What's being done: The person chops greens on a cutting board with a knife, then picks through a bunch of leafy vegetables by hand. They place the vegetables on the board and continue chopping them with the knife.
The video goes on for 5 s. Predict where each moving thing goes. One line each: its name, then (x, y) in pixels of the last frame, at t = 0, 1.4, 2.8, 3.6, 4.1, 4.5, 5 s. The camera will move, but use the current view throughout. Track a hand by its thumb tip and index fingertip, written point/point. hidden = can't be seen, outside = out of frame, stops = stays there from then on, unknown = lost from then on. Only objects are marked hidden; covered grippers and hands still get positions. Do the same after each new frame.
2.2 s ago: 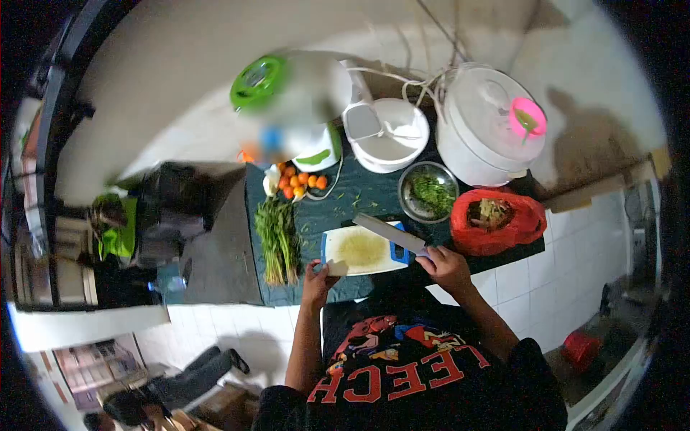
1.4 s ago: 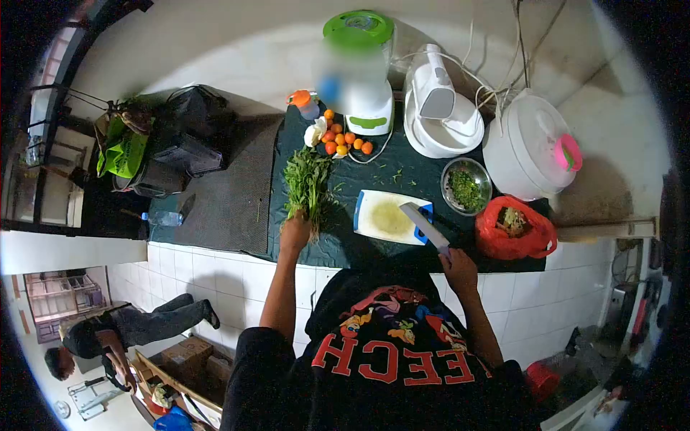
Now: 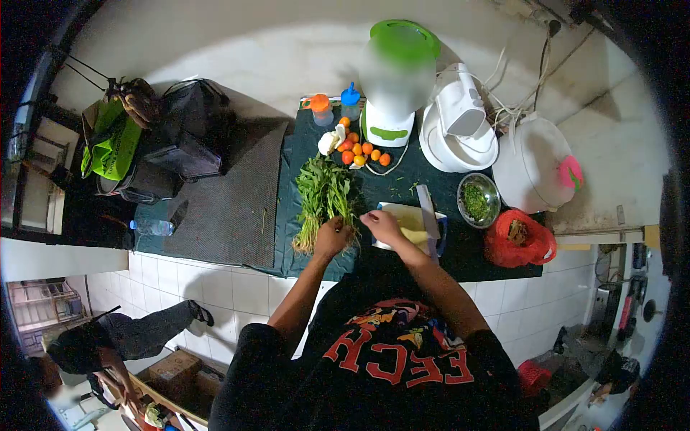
small bunch of leafy green stalks: (343, 203) (348, 199) (373, 167) (387, 216) (394, 226) (399, 229) (398, 231)
left hand: (348, 223)/(342, 215) (343, 220)/(338, 202) (350, 209)/(339, 190) (386, 222)/(390, 206) (392, 226)/(389, 225) (395, 230)/(391, 230) (396, 226)/(392, 225)
right hand: (359, 216)/(367, 217) (354, 219)/(354, 221) (401, 180)/(400, 171) (412, 217)/(407, 208) (414, 226)/(412, 211) stops

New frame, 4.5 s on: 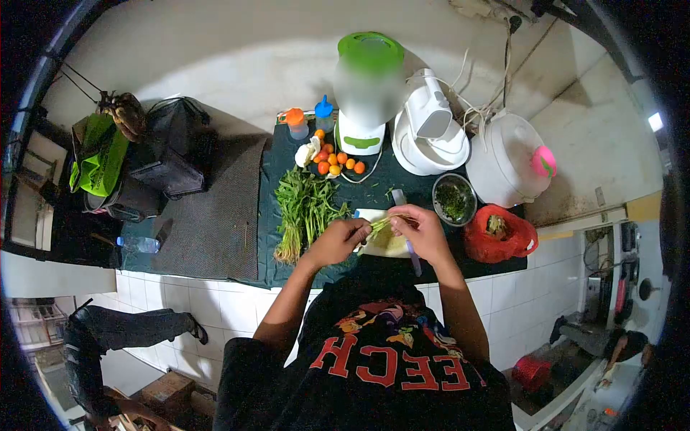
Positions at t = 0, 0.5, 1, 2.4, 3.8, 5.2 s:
small bunch of leafy green stalks: (373, 227) (372, 230) (368, 232) (371, 233) (370, 241) (377, 233)
left hand: (369, 228)/(366, 230) (369, 224)/(366, 225) (367, 222)/(367, 223) (375, 225)/(375, 228) (375, 229)/(374, 230) (377, 237)/(382, 234)
right hand: (393, 219)/(390, 210) (389, 221)/(389, 210) (383, 227)/(383, 212) (385, 223)/(395, 205) (383, 230)/(382, 222) (389, 233)/(384, 218)

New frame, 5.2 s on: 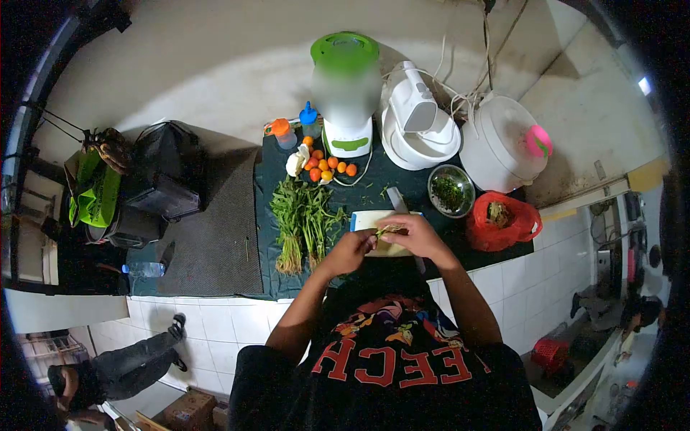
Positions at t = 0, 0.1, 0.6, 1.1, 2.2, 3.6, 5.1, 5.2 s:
kitchen knife: (400, 206) (400, 206) (400, 206) (417, 219) (392, 218) (436, 215) stops
small bunch of leafy green stalks: (372, 236) (372, 237) (369, 239) (366, 232) (361, 233) stops
left hand: (373, 240)/(378, 236) (373, 242)/(378, 238) (375, 243)/(385, 231) (386, 232)/(389, 227) (381, 233)/(383, 228) (376, 230)/(377, 221) (384, 224)/(383, 219) (386, 224)/(384, 219)
right hand: (385, 235)/(378, 220) (385, 235)/(382, 226) (393, 231)/(391, 225) (414, 245)/(424, 233) (395, 243)/(397, 237) (441, 213)/(439, 206) (441, 227)/(440, 226) (440, 231)/(439, 230)

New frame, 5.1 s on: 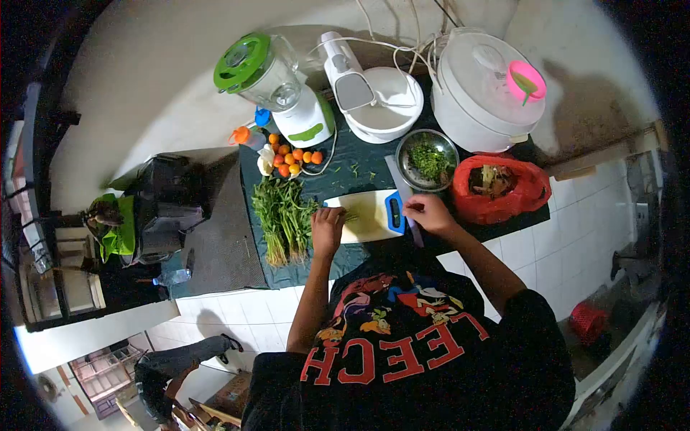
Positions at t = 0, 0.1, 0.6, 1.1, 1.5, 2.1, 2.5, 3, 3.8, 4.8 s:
left hand: (344, 214)/(341, 209) (344, 214)/(342, 209) (340, 221)/(337, 211) (339, 230)/(339, 223) (342, 232)/(343, 229) (363, 229)/(362, 225) (359, 235)/(359, 231) (359, 236)/(362, 231) (364, 230)/(360, 226) (339, 218)/(342, 215)
right hand: (404, 209)/(406, 207) (405, 214)/(405, 212) (454, 186)/(456, 182) (494, 183)/(496, 177) (494, 186)/(497, 180) (415, 198)/(415, 186) (365, 236)/(366, 231) (366, 237)/(367, 234) (368, 227)/(367, 223) (360, 181)/(361, 178)

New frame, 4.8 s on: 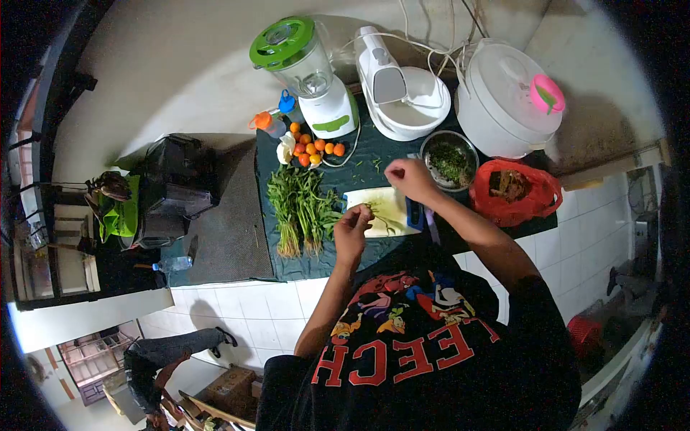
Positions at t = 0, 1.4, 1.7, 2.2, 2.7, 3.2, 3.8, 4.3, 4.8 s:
left hand: (367, 208)/(369, 206) (362, 208)/(362, 206) (359, 209)/(359, 204) (357, 210)/(356, 205) (367, 214)/(363, 210) (365, 182)/(360, 178) (350, 218)/(352, 215) stops
right hand: (389, 173)/(390, 171) (384, 203)/(389, 200) (383, 182)/(381, 173) (376, 218)/(375, 215) (386, 212)/(389, 209) (392, 185)/(390, 173) (367, 210)/(366, 208) (376, 187)/(377, 188) (369, 207)/(367, 203)

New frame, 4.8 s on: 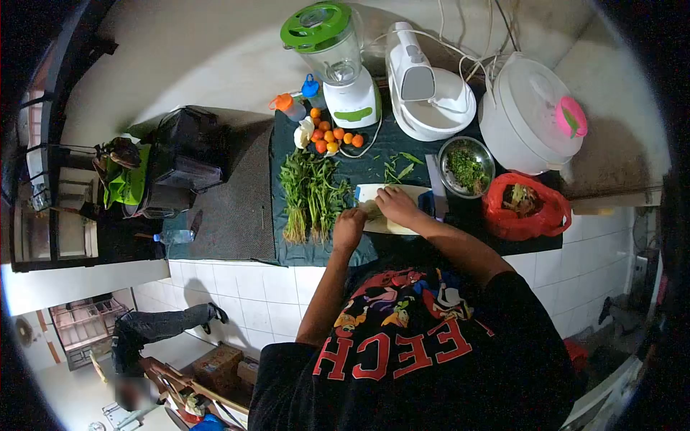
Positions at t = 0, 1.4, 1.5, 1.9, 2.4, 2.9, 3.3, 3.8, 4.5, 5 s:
small bunch of leafy green stalks: (363, 212) (374, 215) (374, 216) (377, 217) (376, 221) (382, 219) (384, 222) (381, 221) (371, 218) (378, 214)
left hand: (362, 215)/(363, 213) (371, 207)/(369, 204) (372, 210)/(371, 207) (374, 211)/(373, 210) (378, 216)/(379, 213) (373, 210)/(376, 209) (379, 214)/(379, 215) (380, 216)/(376, 215) (362, 209)/(363, 209) (369, 203)/(371, 207)
right hand: (382, 202)/(380, 198) (376, 204)/(375, 199) (376, 205)/(376, 202) (379, 209)/(382, 208) (397, 190)/(401, 188) (383, 215)/(386, 211) (386, 221)/(387, 216) (382, 221)/(388, 218) (405, 203)/(401, 197) (384, 216)/(385, 209)

